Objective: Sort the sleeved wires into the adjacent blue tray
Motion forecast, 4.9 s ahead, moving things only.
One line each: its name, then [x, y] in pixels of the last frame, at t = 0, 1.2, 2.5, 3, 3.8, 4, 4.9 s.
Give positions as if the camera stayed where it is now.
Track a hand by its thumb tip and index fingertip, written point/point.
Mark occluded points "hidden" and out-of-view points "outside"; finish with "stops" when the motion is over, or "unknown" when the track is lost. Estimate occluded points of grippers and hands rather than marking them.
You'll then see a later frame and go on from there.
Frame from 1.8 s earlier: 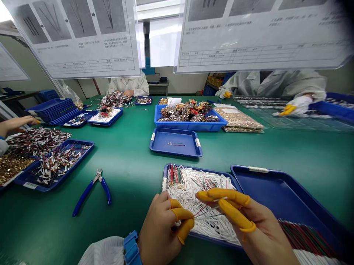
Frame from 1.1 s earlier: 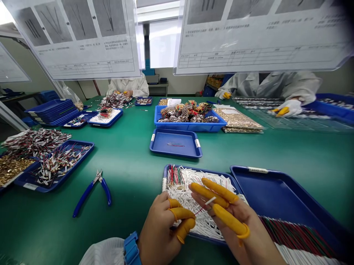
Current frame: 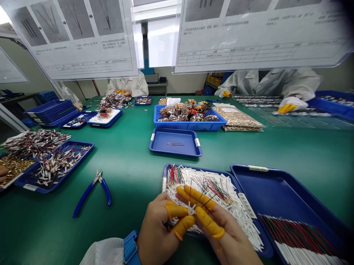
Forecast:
red, green and black wire set: [195, 204] [191, 216] hidden hidden hidden hidden hidden
red, green and black wire set: hidden hidden hidden [203, 186] [185, 197] [194, 196] [197, 198]
left hand: [198, 219]/[198, 225] [191, 220]/[190, 237] [187, 213]/[191, 217] [190, 214]/[192, 213] [184, 209]/[185, 214] [181, 208]/[183, 214] [190, 210]/[191, 214]
right hand: [197, 210]/[188, 193] [201, 214]/[196, 218] [210, 192]/[208, 190] [205, 195]/[202, 197] [193, 212]/[185, 202] [207, 199]/[202, 190] [209, 194]/[207, 192]

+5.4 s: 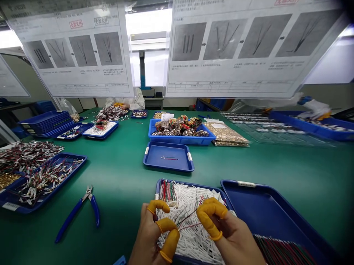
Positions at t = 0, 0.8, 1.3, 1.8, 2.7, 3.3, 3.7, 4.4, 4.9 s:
red, green and black wire set: [187, 219] [190, 233] [169, 206] [181, 211] [181, 209] [184, 215] [186, 218] [191, 224] [188, 218]
left hand: [175, 227]/[177, 237] [177, 241]/[181, 253] [165, 214]/[171, 221] [167, 221]/[174, 222] [170, 222]/[177, 218] [175, 228]/[180, 225] [179, 233]/[182, 231] [181, 237]/[186, 242] [178, 231]/[183, 230]
right hand: [195, 215]/[194, 214] [196, 219]/[193, 220] [192, 231]/[191, 229] [199, 227]/[191, 226] [200, 211]/[198, 201] [199, 210]/[199, 204] [202, 209]/[199, 200] [212, 211]/[200, 201] [201, 211]/[199, 202]

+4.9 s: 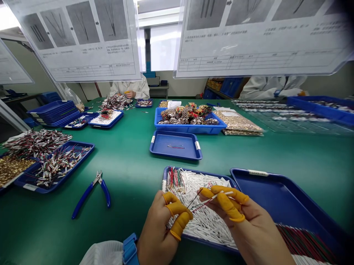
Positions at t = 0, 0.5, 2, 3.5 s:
red, green and black wire set: [198, 202] [196, 201] [196, 206] [189, 209]
left hand: [188, 213]/[193, 213] [188, 214]/[192, 215] [195, 222]/[199, 224] [190, 228]/[191, 244]
right hand: [214, 195]/[210, 187] [222, 198]/[211, 188] [198, 207]/[195, 188] [192, 216]/[190, 208]

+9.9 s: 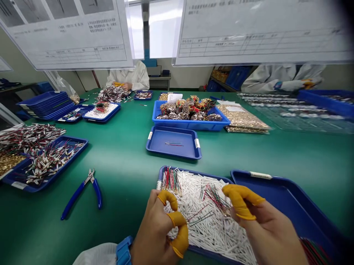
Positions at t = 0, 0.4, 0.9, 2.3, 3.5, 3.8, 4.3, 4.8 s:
red, green and black wire set: [198, 216] [198, 216] [196, 208] [189, 202] [197, 208] stops
white insulating sleeves: hidden hidden hidden hidden [230, 203] [228, 203] [214, 201] [214, 197]
left hand: [180, 225]/[187, 234] [182, 224]/[188, 233] [181, 222]/[186, 229] [179, 213]/[188, 211] [177, 217]/[188, 220] [177, 218]/[188, 220] [179, 220]/[188, 222] [179, 220]/[188, 222]
right hand: [217, 198]/[216, 191] [215, 203]/[214, 197] [210, 202]/[210, 197] [197, 220]/[184, 220] [216, 199]/[221, 199] [214, 198]/[218, 200] [212, 199]/[201, 187] [212, 198]/[199, 190]

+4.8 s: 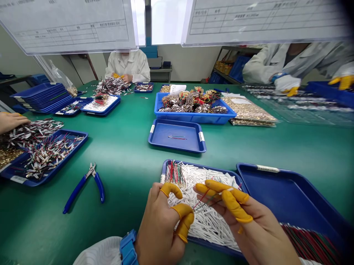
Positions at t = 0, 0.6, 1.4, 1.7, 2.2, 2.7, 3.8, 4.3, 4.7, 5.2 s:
red, green and black wire set: [204, 203] [201, 202] [204, 205] [207, 207] [209, 209] [207, 208] [207, 205] [198, 199] [194, 197] [200, 205]
white insulating sleeves: [226, 192] [216, 197] [220, 191] [230, 191] [231, 194] [227, 194] hidden hidden hidden hidden
left hand: [185, 214]/[194, 216] [185, 213]/[195, 214] [186, 214]/[195, 216] [188, 218]/[195, 221] [188, 220]/[196, 222] [188, 219]/[195, 221] [202, 223]/[205, 227] [198, 219]/[199, 229] [183, 216]/[188, 223] [195, 224]/[194, 229]
right hand: [224, 193]/[207, 184] [213, 198]/[201, 192] [217, 198]/[210, 191] [226, 196]/[223, 186] [224, 195]/[227, 188] [224, 200]/[225, 193] [198, 206]/[194, 189] [194, 214]/[189, 205] unknown

